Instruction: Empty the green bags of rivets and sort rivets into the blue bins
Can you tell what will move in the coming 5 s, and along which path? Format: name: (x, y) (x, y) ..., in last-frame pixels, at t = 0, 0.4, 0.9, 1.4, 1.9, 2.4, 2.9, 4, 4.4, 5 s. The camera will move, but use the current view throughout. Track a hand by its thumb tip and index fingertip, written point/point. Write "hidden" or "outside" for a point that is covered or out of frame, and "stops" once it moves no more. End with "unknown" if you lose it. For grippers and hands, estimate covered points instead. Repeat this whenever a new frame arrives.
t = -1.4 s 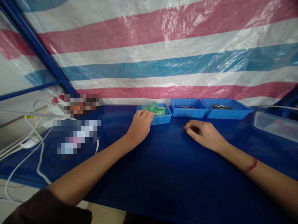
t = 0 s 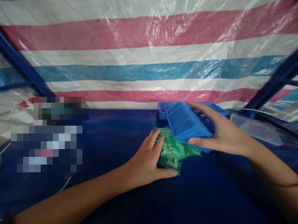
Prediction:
blue plastic bin: (190, 124) (207, 107) (139, 109) stops
blue plastic bin: (164, 110) (164, 110) (164, 110) (164, 110) (164, 110) (164, 110) (164, 110) (223, 130) (236, 146) (242, 141)
pile of green bags: (173, 151) (188, 162) (188, 162) (176, 150) (176, 155) (171, 149) (175, 147) (179, 150) (179, 146) (177, 146)
bunch of metal rivets: (174, 110) (174, 110) (174, 110) (174, 110) (174, 110) (174, 110) (174, 110) (221, 130) (230, 145) (210, 145)
left hand: (177, 178)/(166, 133) (185, 142)/(182, 123) (134, 119)/(138, 116) (149, 124)/(150, 113) (175, 180)/(173, 132) (176, 166)/(171, 130) (168, 143)/(168, 124) (203, 191)/(200, 155) (188, 167)/(188, 139) (177, 144)/(177, 126)

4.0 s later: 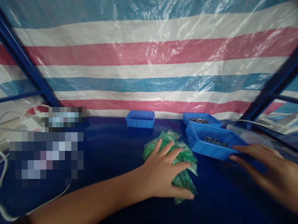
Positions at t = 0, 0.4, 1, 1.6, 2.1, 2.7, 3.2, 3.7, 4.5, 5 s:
blue plastic bin: (214, 142) (227, 158) (228, 153) (188, 142) (186, 147) (225, 117) (179, 115) (175, 117) (168, 120) (170, 120)
pile of green bags: (173, 161) (174, 157) (172, 157) (165, 157) stops
bunch of metal rivets: (215, 141) (225, 157) (205, 156) (188, 173) (190, 161) stops
left hand: (196, 204)/(194, 166) (183, 179)/(183, 150) (172, 155)/(172, 137) (189, 183)/(182, 146) (184, 173)/(184, 165) (188, 178)/(191, 162) (150, 129)/(155, 122) (135, 121)/(135, 120) (137, 123)/(137, 116) (153, 128)/(155, 120)
right hand: (233, 161)/(229, 152) (239, 170)/(238, 143) (232, 157)/(228, 127) (185, 141)/(177, 116) (181, 150)/(168, 129) (219, 123)/(218, 88) (179, 116)/(181, 102) unknown

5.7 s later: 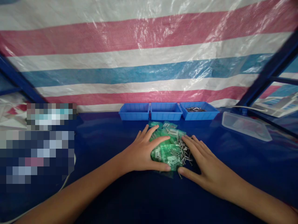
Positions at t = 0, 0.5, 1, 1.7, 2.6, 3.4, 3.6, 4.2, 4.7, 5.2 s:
blue plastic bin: (199, 111) (199, 111) (199, 111) (197, 111) (203, 112) (211, 123) (206, 121) (183, 115) (176, 113) (182, 115)
pile of green bags: (165, 147) (162, 144) (166, 145) (162, 140) (151, 140) stops
bunch of metal rivets: (183, 151) (183, 141) (182, 140) (191, 149) (191, 149) (191, 149) (191, 149) hidden hidden hidden
bunch of metal rivets: (196, 110) (196, 110) (196, 110) (196, 110) (203, 112) (194, 135) (192, 136) (186, 150) (188, 152) (188, 152)
left hand: (167, 171)/(167, 138) (151, 136)/(146, 119) (166, 154)/(162, 132) (181, 163)/(182, 146) (179, 160)/(183, 147) (179, 161)/(184, 146) (180, 161)/(179, 145) (181, 160)/(179, 133) (182, 157)/(179, 138) (180, 155)/(182, 143)
right hand: (180, 165)/(181, 137) (186, 146)/(180, 140) (181, 139)/(178, 138) (212, 106)/(214, 106) (220, 106)/(222, 102) (215, 121)/(218, 106) (212, 117)/(213, 104) (183, 112)/(183, 97) (173, 122)/(172, 106) (181, 124)/(178, 109)

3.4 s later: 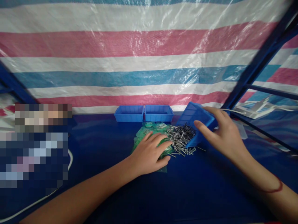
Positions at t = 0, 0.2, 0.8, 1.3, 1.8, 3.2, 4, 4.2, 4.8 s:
blue plastic bin: (196, 123) (191, 121) (170, 116) (163, 114) (168, 116) hidden (186, 112) stops
pile of green bags: (150, 140) (150, 140) (150, 140) (150, 140) (150, 140) (150, 140) (157, 148) (157, 148) (155, 146)
bunch of metal rivets: (183, 134) (181, 134) (174, 146) (175, 148) (175, 148) (175, 148) (167, 137) stops
left hand: (169, 157)/(173, 144) (169, 157)/(169, 143) (171, 157)/(169, 132) (171, 154)/(169, 137) (170, 151)/(172, 141) (169, 150)/(172, 142) (158, 131)/(162, 129) (160, 133)/(163, 132) (167, 151)/(166, 134)
right hand: (198, 121)/(201, 109) (195, 117)/(197, 107) (170, 113)/(170, 100) (162, 122)/(161, 108) (169, 123)/(167, 111) unknown

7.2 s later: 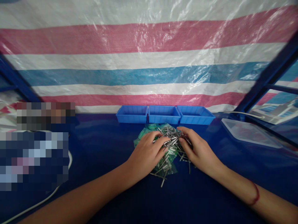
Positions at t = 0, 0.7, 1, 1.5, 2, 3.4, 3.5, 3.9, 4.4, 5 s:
pile of green bags: (161, 152) (149, 154) (147, 153) (156, 159) stops
bunch of metal rivets: (171, 139) (189, 147) (166, 146) stops
small green rivet bag: hidden (144, 133) (143, 132) (155, 135) (160, 138) (129, 114) stops
small green rivet bag: hidden hidden hidden hidden hidden (144, 139) (144, 139) (154, 137) (162, 155) (161, 146)
left hand: (167, 148)/(170, 139) (150, 134)/(146, 128) (145, 130)/(145, 126) (154, 132)/(149, 121) (160, 134)/(162, 134) (142, 124)/(139, 126) (146, 135)/(141, 136) (153, 134)/(146, 134) (165, 142)/(167, 147) (166, 148)/(163, 148)
right hand: (181, 140)/(176, 131) (155, 167)/(148, 146) (157, 159)/(155, 152) (160, 147)/(161, 141) (170, 145)/(166, 145) (174, 142)/(172, 138) (173, 142)/(170, 140) (165, 149)/(165, 145) (173, 157)/(162, 154) (168, 148)/(170, 149)

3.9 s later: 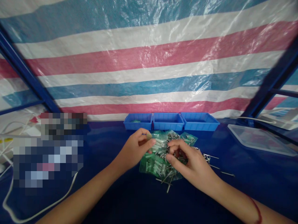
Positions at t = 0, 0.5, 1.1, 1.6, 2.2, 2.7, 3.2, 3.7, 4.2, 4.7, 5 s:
small green rivet bag: (159, 144) (166, 160) (165, 151) (140, 117) (137, 121) (137, 121) (137, 121) (137, 121) (137, 121) hidden hidden
small green rivet bag: hidden hidden hidden (158, 135) (157, 134) (150, 123) (169, 145) (162, 140) (171, 144) (141, 109) (143, 118)
left hand: (157, 141)/(151, 141) (168, 148)/(171, 152) (170, 153)/(168, 153) (140, 111)/(138, 111) (155, 136)/(155, 140) (150, 126)/(150, 124) (169, 152)/(169, 148) (167, 144)/(166, 149) (170, 149)/(169, 153) (138, 108)/(134, 105) (143, 115)/(141, 117)
right hand: (169, 155)/(169, 151) (176, 162)/(166, 159) (172, 154)/(173, 154) (176, 147)/(175, 140) (177, 146)/(177, 140) (176, 144)/(176, 143) (172, 150)/(175, 152) (177, 156)/(168, 151) (173, 150)/(175, 156) (175, 148)/(175, 140) (177, 147)/(176, 138)

